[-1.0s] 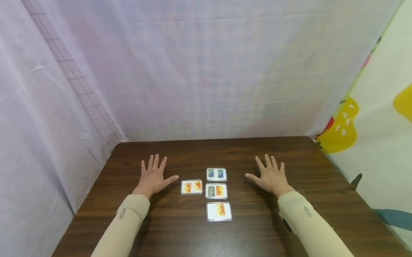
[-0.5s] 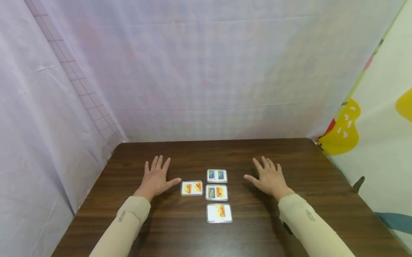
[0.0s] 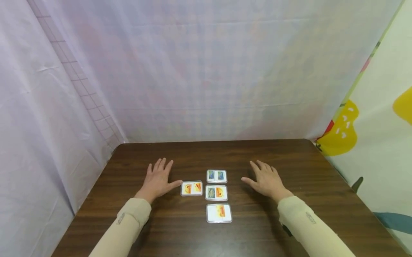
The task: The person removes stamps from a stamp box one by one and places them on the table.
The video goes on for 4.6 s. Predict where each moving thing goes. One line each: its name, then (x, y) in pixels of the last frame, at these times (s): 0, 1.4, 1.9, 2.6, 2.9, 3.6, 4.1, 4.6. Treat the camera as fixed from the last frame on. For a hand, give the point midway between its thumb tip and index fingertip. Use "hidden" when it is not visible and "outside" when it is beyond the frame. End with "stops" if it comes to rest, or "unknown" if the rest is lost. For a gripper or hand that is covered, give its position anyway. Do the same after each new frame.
left hand: (183, 169) (205, 190) (214, 201) (216, 210) stops
right hand: (252, 168) (233, 193) (230, 201) (226, 210) stops

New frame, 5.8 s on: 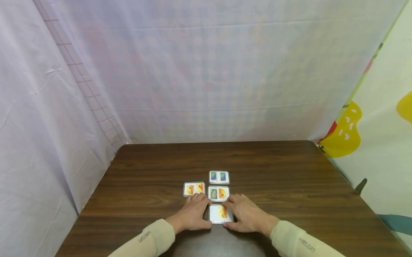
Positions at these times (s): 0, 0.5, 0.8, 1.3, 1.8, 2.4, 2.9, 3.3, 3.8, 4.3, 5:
clear plastic stamp box lid: (221, 214) (222, 214) (222, 214) (222, 214) (222, 213) (221, 212) (221, 214) (222, 214) (223, 214) (233, 212) (253, 208)
right hand: (228, 212) (228, 211) (228, 211) (227, 211) (227, 212) (227, 210) (227, 210) (228, 211) (230, 210) (238, 207) (257, 205)

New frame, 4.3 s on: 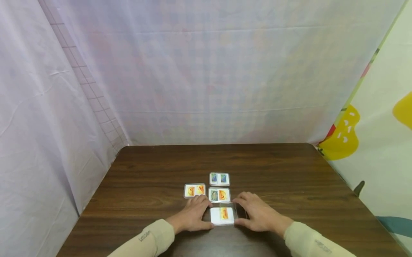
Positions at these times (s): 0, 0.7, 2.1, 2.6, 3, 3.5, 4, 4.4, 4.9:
clear plastic stamp box lid: (233, 213) (253, 209) (280, 214) stops
right hand: (238, 208) (257, 206) (283, 211) (268, 198) (249, 193) (238, 198) (234, 204) (232, 207) (232, 208)

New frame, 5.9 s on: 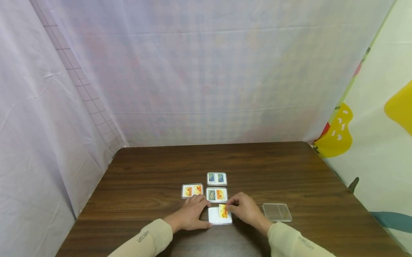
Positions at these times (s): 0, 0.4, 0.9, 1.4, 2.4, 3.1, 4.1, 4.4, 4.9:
yellow and red stamp: (223, 211) (228, 207) (236, 208) (239, 209) (239, 212) stops
right hand: (232, 205) (237, 202) (244, 203) (247, 204) (247, 204) (254, 199) (274, 201) (279, 203) (279, 207)

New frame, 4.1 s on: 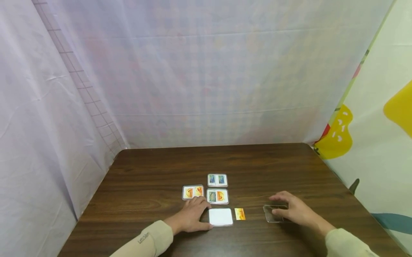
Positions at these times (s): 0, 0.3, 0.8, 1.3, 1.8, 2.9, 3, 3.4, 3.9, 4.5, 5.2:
clear plastic stamp box lid: (277, 214) (277, 214) (278, 214) (278, 214) (276, 211) (258, 204) (257, 204) (247, 205) (234, 206) (220, 208) (220, 210)
left hand: (218, 215) (218, 215) (218, 215) (218, 215) (218, 215) (217, 204) (217, 203) (220, 201) (222, 201) (221, 204) (220, 206)
right hand: (274, 202) (279, 204) (280, 208) (280, 211) (278, 209) (261, 202) (259, 202) (250, 202) (238, 204) (228, 204) (227, 206)

